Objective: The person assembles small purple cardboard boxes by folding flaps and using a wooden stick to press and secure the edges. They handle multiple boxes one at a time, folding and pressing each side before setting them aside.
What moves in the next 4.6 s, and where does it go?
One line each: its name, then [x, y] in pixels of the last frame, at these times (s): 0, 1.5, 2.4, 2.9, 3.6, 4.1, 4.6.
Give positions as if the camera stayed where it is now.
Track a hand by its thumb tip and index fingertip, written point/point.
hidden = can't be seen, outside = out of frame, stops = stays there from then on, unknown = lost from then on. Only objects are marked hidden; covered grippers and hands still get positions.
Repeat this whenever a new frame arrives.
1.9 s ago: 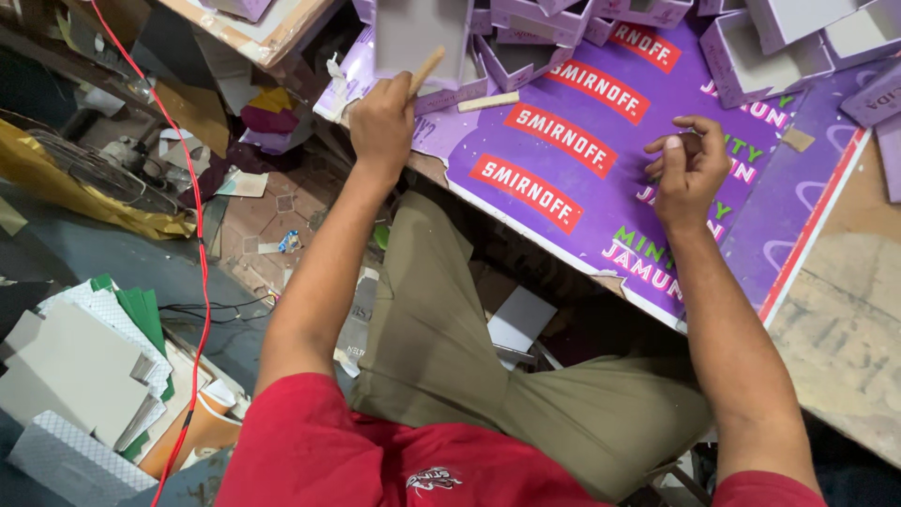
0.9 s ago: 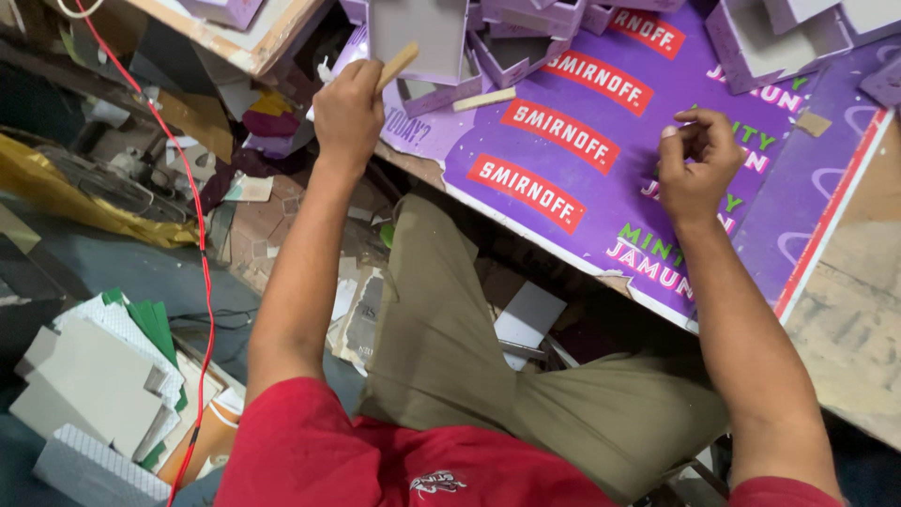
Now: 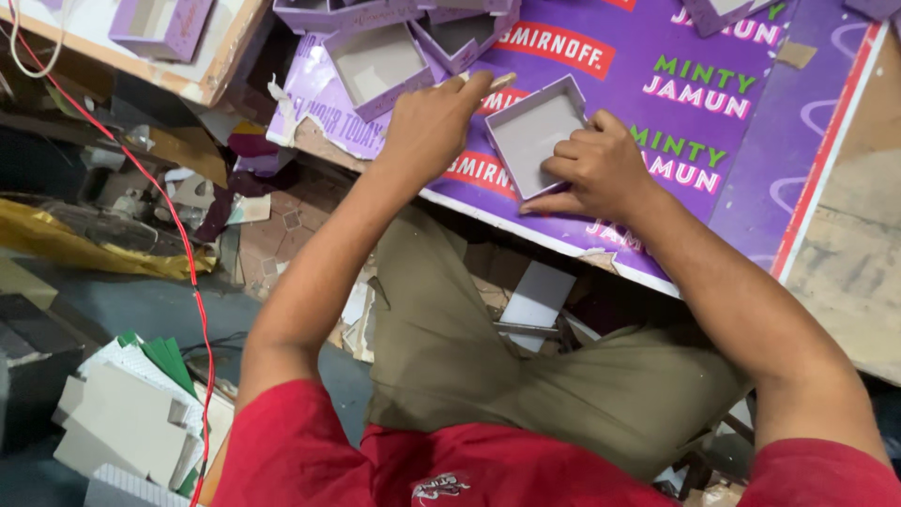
flat wooden stick: [490, 86] [507, 159] [507, 87] [561, 127] [563, 136] [560, 123] [485, 180]
small purple cardboard box: [541, 137] [546, 135] [538, 133] [541, 117] [527, 127] [517, 136] [503, 175]
left hand: [467, 102]/[484, 76] [490, 185]/[514, 146] [494, 93]/[504, 63] [533, 145]/[555, 107] [533, 157]/[552, 114] [533, 169]/[550, 106] [463, 193]/[486, 171]
right hand: [529, 209]/[563, 177] [529, 220]/[580, 186] [554, 169]/[538, 134] [560, 162]/[542, 132] [570, 163]/[542, 134] [567, 164]/[535, 146] [532, 213]/[512, 178]

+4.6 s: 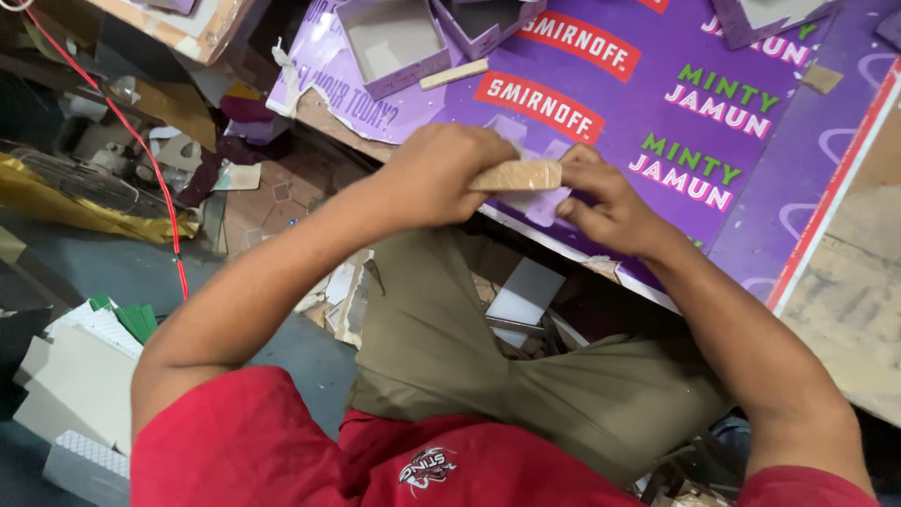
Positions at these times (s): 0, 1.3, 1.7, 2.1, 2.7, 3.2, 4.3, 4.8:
flat wooden stick: [512, 176] [488, 157] [492, 161] [494, 160] [494, 159] [497, 151] [611, 123] hidden
small purple cardboard box: [529, 172] [382, 13] stops
small purple cardboard box: hidden hidden hidden outside [813, 247] [767, 206] [670, 87] [665, 87]
left hand: [488, 188]/[515, 167] [471, 156]/[492, 132] [472, 156]/[491, 133] [470, 156]/[488, 135] [468, 154]/[487, 131] [487, 159]/[488, 124] [589, 139]/[620, 103] [586, 149]/[621, 104]

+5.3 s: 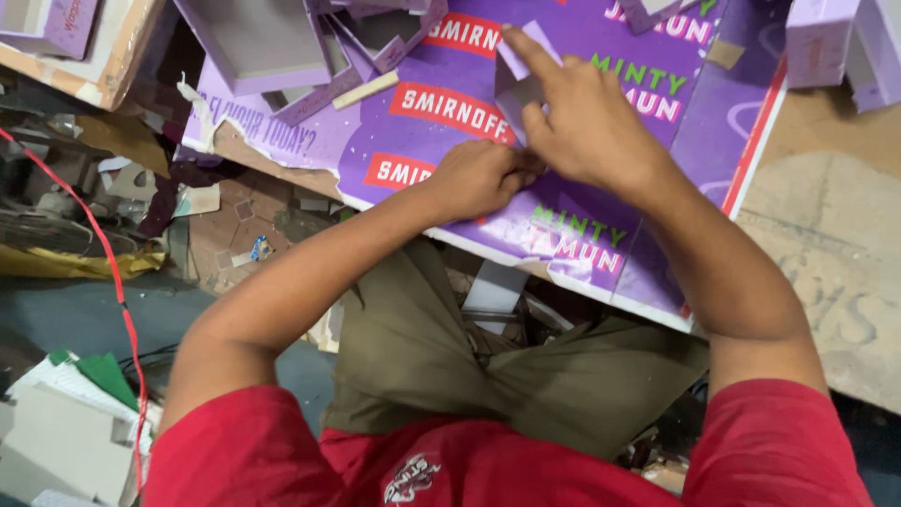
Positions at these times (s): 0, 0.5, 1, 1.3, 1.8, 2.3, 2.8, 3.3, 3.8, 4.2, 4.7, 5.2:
flat wooden stick: hidden hidden [511, 189] [443, 133] [459, 76] [476, 161] [463, 156] [473, 166] [439, 90] [433, 85] [455, 225] [364, 85]
small purple cardboard box: [528, 77] [522, 90] [536, 97] [501, 101] [494, 116] [495, 114] [495, 114] [491, 111] [490, 115] [488, 121] [486, 126] [427, 146]
left hand: [530, 176]/[543, 166] [482, 115]/[500, 74] [487, 201]/[512, 174] [419, 164]/[430, 126] [423, 99]/[447, 64] [448, 179]/[467, 140] [451, 163]/[466, 130] [459, 179]/[476, 145] [430, 99]/[443, 60] [420, 94]/[435, 60] [441, 238]/[457, 205] [353, 108]/[347, 58]
right hand: [539, 107]/[517, 22] [535, 99]/[511, 20] [560, 76]/[552, 14] [547, 83]/[567, 27] [462, 192]/[489, 170] [469, 195]/[508, 168] [473, 193]/[513, 169] [470, 194]/[506, 169] [466, 203]/[515, 174] [466, 203]/[514, 173] [466, 203]/[507, 168] [460, 179]/[451, 160]

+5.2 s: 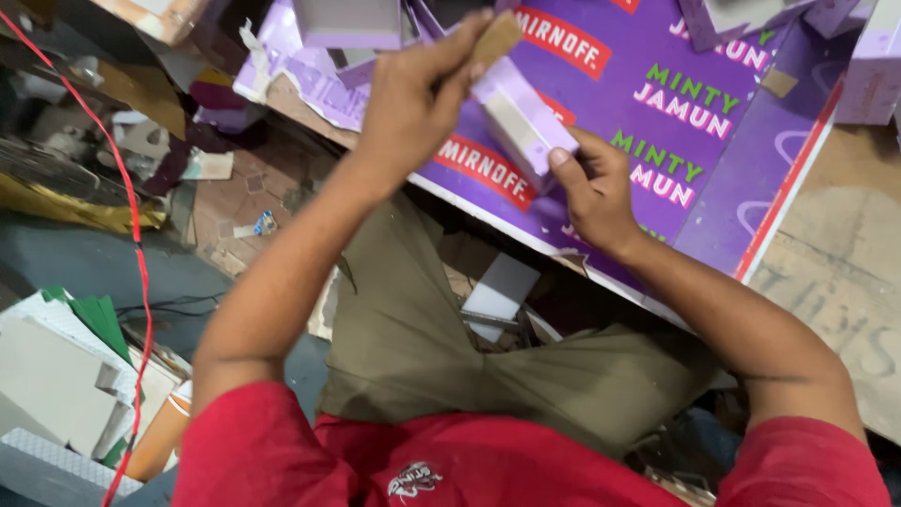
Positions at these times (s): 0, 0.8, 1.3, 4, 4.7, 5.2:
flat wooden stick: [491, 44] [551, 150] [537, 122] hidden [560, 149] [516, 93]
small purple cardboard box: hidden hidden hidden outside [766, 127] [633, 74]
left hand: [474, 65]/[484, 15] [522, 171]/[540, 125] [510, 148]/[535, 106] unknown
right hand: [552, 154]/[540, 138] [537, 174]/[527, 174] [540, 172]/[524, 159] [651, 102]/[654, 100] unknown

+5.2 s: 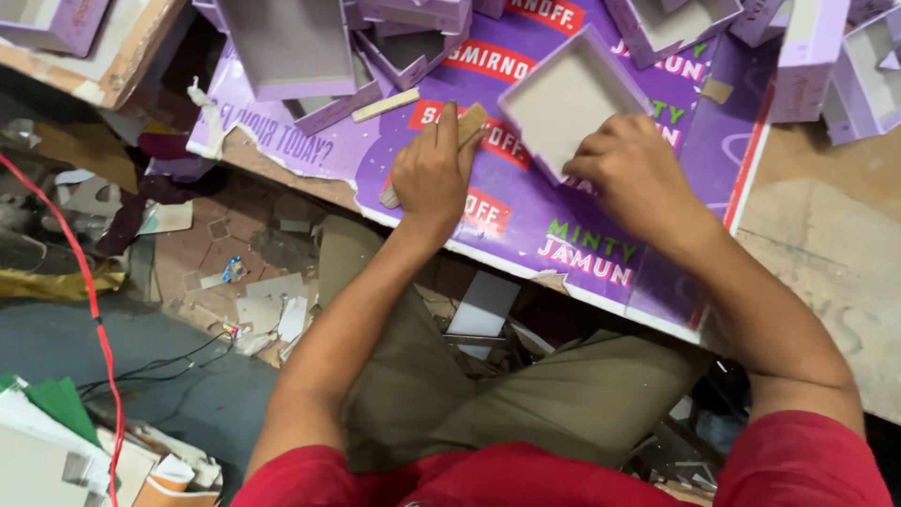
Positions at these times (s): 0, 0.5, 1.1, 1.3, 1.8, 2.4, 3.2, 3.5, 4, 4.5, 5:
flat wooden stick: [466, 125] [481, 143] [508, 160] [497, 143] [532, 181] [429, 183] hidden hidden hidden hidden [533, 192]
small purple cardboard box: [574, 103] [560, 152] [521, 69] [550, 96] [574, 99] [553, 127] [555, 110] [554, 116] [553, 101] [549, 105] [543, 128]
left hand: [481, 136]/[451, 103] [493, 150]/[469, 110] [521, 171]/[508, 129] [514, 154]/[497, 113] [545, 199]/[540, 156] [507, 159]/[507, 146] [496, 163]/[504, 142] [503, 168]/[503, 160] [515, 159]/[515, 147] [497, 121]/[501, 106] [511, 207]/[517, 187]
right hand: [596, 167]/[574, 168] [605, 136]/[608, 97] [557, 120]/[578, 75] [562, 112]/[571, 112] [611, 115]/[610, 95] [576, 165]/[550, 96] [548, 183]/[559, 109] [549, 179]/[557, 111] [544, 170]/[555, 107] [545, 160]/[552, 102] [553, 171]/[560, 112]

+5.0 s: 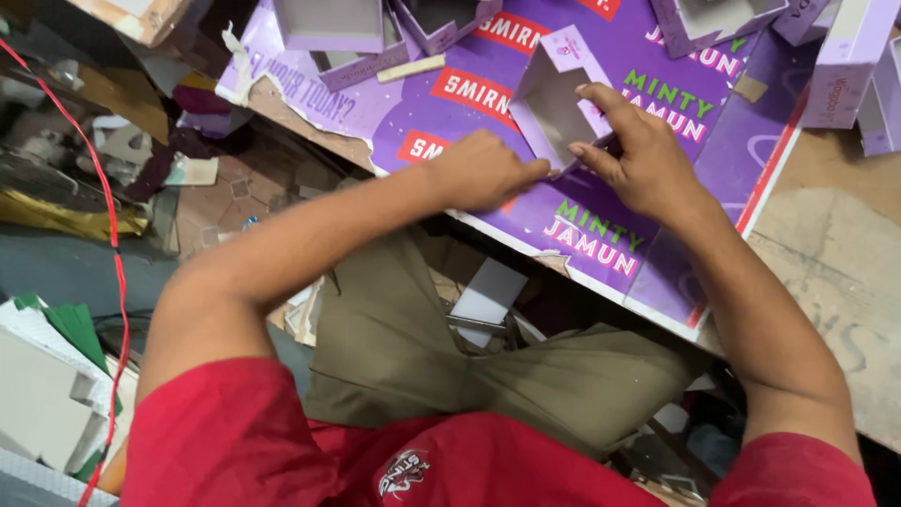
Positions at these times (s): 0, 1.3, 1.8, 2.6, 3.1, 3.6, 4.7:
flat wooden stick: [550, 172] [523, 154] [518, 161] [513, 138] [494, 98] [466, 62] [551, 58]
small purple cardboard box: [563, 99] [544, 115] [542, 119] [549, 111] [549, 114] [543, 107] [545, 131]
left hand: [527, 185]/[535, 165] [493, 178]/[515, 136] [505, 172]/[524, 135] [511, 156]/[525, 120] [485, 124]/[501, 91] [456, 81]/[465, 39] [514, 91]/[553, 40]
right hand: [572, 149]/[584, 88] [528, 191]/[542, 178] [523, 192]/[542, 176] [519, 190]/[543, 179] [521, 191]/[548, 182] [557, 154]/[552, 138] [579, 151]/[553, 124]

